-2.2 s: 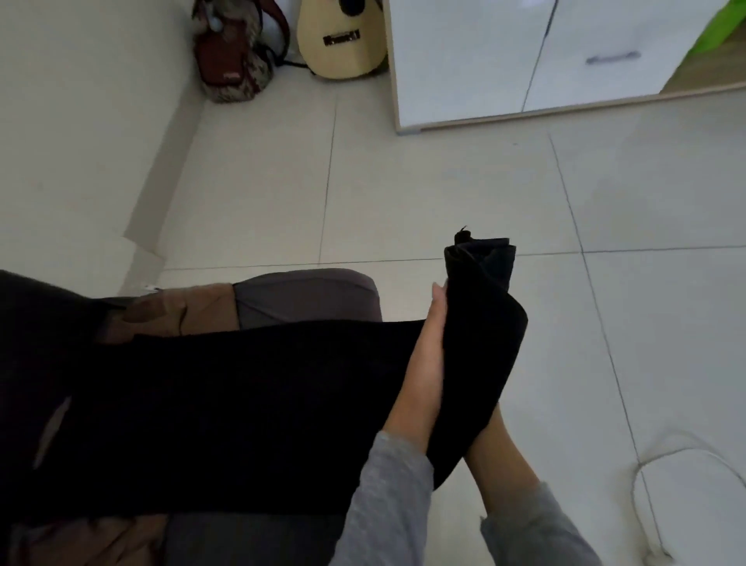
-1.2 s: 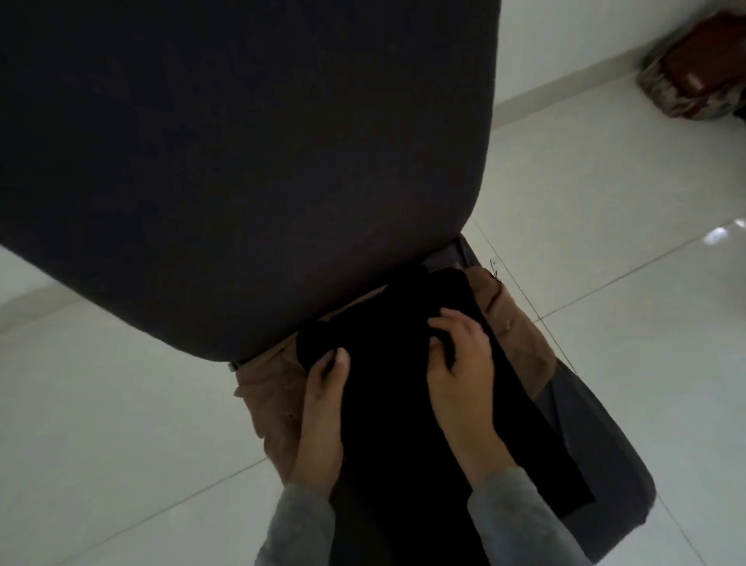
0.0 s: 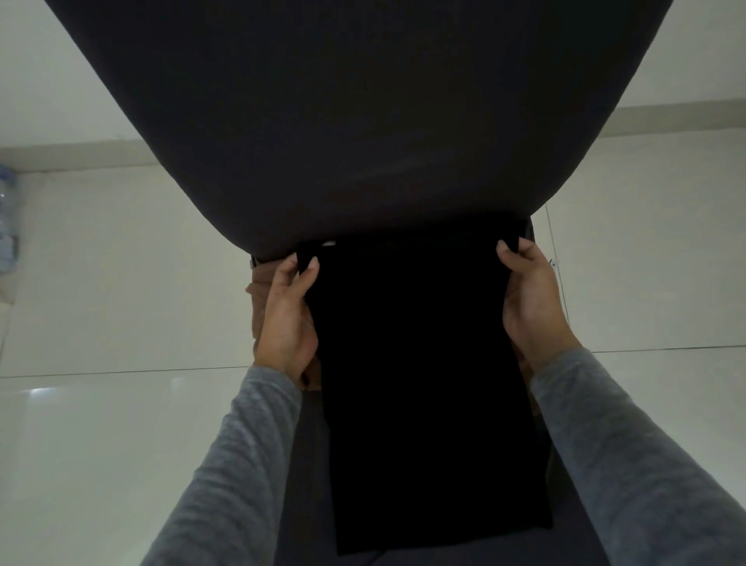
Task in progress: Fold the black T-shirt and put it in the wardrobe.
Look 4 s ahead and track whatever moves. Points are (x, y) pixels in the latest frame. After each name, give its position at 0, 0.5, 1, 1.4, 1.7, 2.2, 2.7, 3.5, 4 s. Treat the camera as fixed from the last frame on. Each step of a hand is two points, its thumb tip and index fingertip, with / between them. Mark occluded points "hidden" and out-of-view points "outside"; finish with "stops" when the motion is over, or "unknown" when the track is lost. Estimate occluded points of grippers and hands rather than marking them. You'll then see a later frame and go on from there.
black T-shirt: (420, 379) (419, 387) (417, 380) (418, 377) (417, 381) (420, 388) (418, 432) (415, 425) (415, 425)
left hand: (322, 261)/(316, 250) (397, 314)/(393, 281) (361, 330)/(327, 293) (380, 462)/(352, 410) (367, 507)/(336, 456) (350, 510)/(338, 544) outside/(330, 564) (362, 333)/(326, 295) (394, 482)/(356, 433)
right hand: (491, 246)/(495, 238) (428, 297)/(420, 266) (454, 313)/(473, 274) (479, 446)/(497, 395) (497, 500)/(512, 451) (511, 497)/(516, 509) outside/(539, 535) (436, 338)/(452, 293) (488, 484)/(505, 430)

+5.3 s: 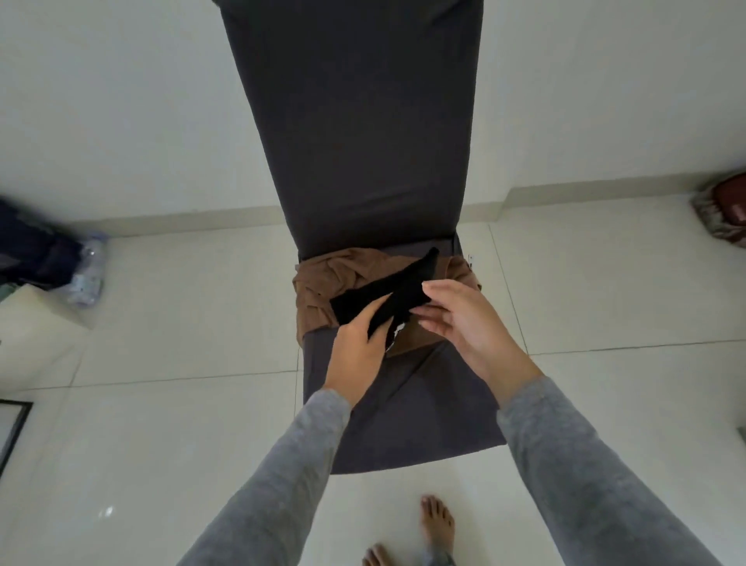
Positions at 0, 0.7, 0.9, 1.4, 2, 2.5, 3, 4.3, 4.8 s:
black T-shirt: (390, 298) (377, 308) (380, 322) (615, 219) hidden hidden hidden hidden hidden
left hand: (390, 318)/(395, 294) (339, 224)/(351, 232) (326, 247)/(350, 248) (352, 246)/(443, 237) unknown
right hand: (423, 286)/(415, 288) (450, 364)/(386, 367) (464, 332)/(428, 324) outside unknown

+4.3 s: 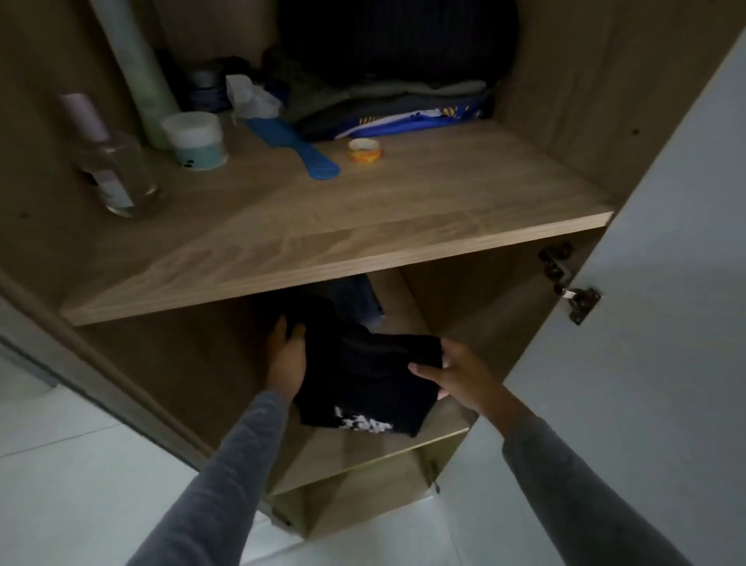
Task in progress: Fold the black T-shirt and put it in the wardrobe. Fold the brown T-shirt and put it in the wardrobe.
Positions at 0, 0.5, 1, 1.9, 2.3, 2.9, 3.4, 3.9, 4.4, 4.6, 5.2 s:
black T-shirt: (364, 376) (361, 401) (358, 396) (356, 410) (356, 410) (356, 410) (356, 410) hidden hidden hidden hidden
left hand: (301, 324)/(286, 315) (321, 414)/(288, 405) (286, 403)/(278, 400) (316, 426)/(294, 405) (310, 436)/(286, 437) (287, 431)/(265, 395) unknown
right hand: (410, 366)/(409, 348) (425, 398)/(432, 397) (421, 431)/(425, 430) (378, 415)/(383, 395) (398, 425)/(394, 401) (399, 385)/(386, 357) outside unknown

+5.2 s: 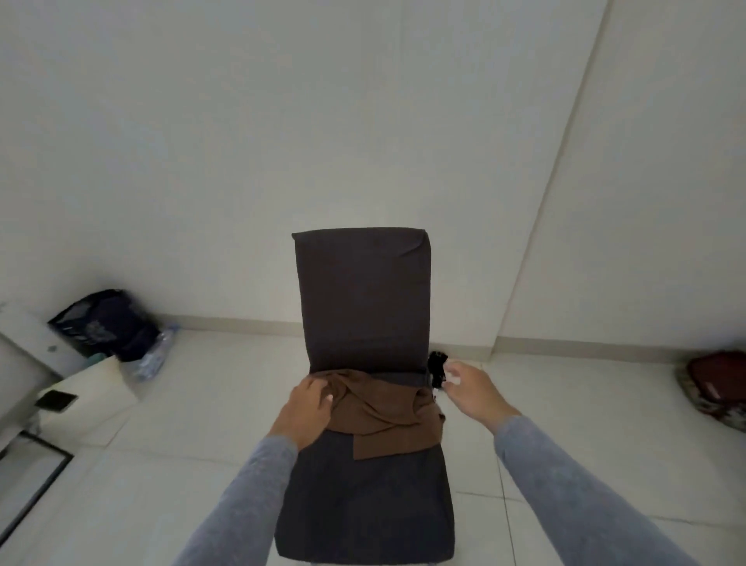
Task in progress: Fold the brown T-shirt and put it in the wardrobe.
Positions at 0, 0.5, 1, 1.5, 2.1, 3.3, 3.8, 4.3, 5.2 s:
brown T-shirt: (375, 411) (375, 411) (369, 410) (364, 387) (254, 327) (249, 305) (241, 326) (223, 351) (269, 557)
left hand: (327, 394)/(325, 382) (391, 397)/(392, 389) (406, 412)/(406, 408) (356, 365)/(358, 367) (219, 285)/(211, 273) (148, 196)/(143, 194) (151, 228)/(161, 234) (152, 262)/(138, 274) (74, 405)/(84, 422)
right hand: (446, 382)/(444, 372) (444, 401)/(448, 406) (439, 425)/(446, 434) (414, 383)/(418, 390) (334, 258)/(334, 260) (340, 190)/(338, 199) (335, 228)/(331, 244) (330, 251)/(331, 274) (350, 439)/(373, 462)

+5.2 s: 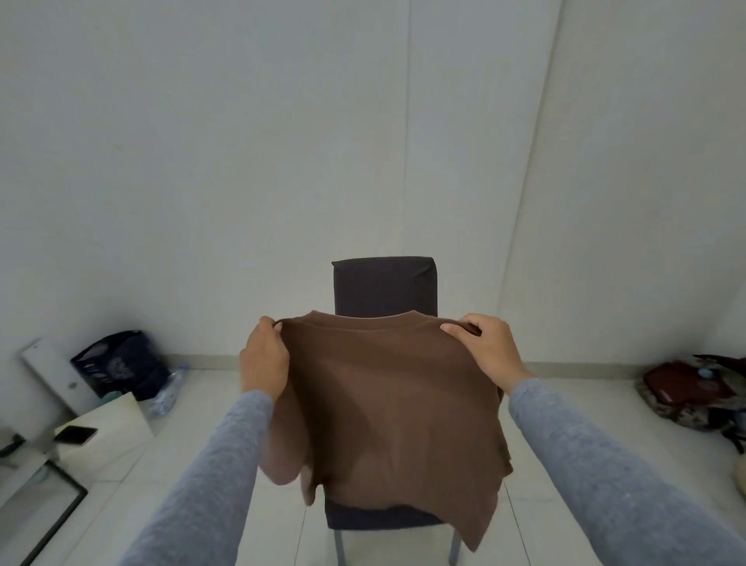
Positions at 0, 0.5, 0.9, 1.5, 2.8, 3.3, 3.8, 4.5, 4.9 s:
brown T-shirt: (390, 418) (419, 519) (413, 513) (391, 422) (392, 428) (394, 436) stops
left hand: (275, 327)/(277, 339) (306, 411)/(307, 421) (322, 422)/(323, 429) (333, 376)/(334, 382) (346, 394)/(340, 399) (351, 404)/(341, 400) (370, 413)/(361, 409) (369, 412)/(360, 410) (390, 419)/(378, 419)
right hand: (443, 328)/(454, 342) (489, 411)/(496, 427) (488, 401)/(487, 411) (456, 370)/(456, 375) (426, 381)/(430, 386) (446, 413)/(457, 423) (457, 402)/(459, 409) (447, 419)/(459, 425) (443, 435)/(459, 446)

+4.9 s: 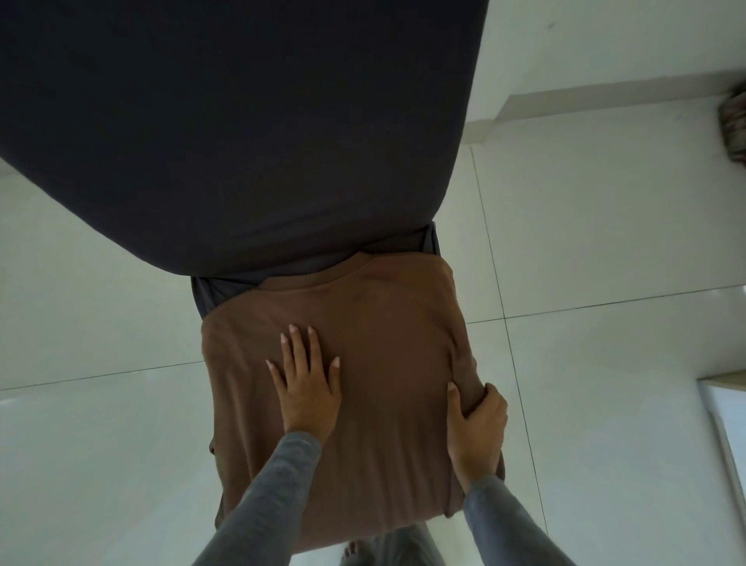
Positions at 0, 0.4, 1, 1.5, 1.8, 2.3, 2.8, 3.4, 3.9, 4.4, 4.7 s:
brown T-shirt: (352, 403) (354, 409) (356, 416) (364, 400) (369, 387) (370, 384) (368, 387) (374, 403) (347, 400) (336, 408) (326, 414)
left hand: (335, 356)/(310, 337) (351, 376)/(323, 348) (350, 383)/(323, 343) (483, 357)/(498, 346) (504, 388)/(504, 387) (510, 360)/(504, 360) (474, 357)/(472, 334) (362, 351)/(356, 310) (343, 365)/(355, 329) (295, 360)/(305, 320) (238, 369)/(225, 318)
right hand: (452, 383)/(478, 384) (486, 411)/(484, 411) (516, 393)/(531, 378) (513, 422)/(507, 427) (528, 413)/(527, 420) (516, 444)/(524, 467) (498, 429)/(501, 411) (464, 391)/(494, 378) (388, 411)/(426, 406) (306, 486)/(349, 484) (264, 529)/(302, 536)

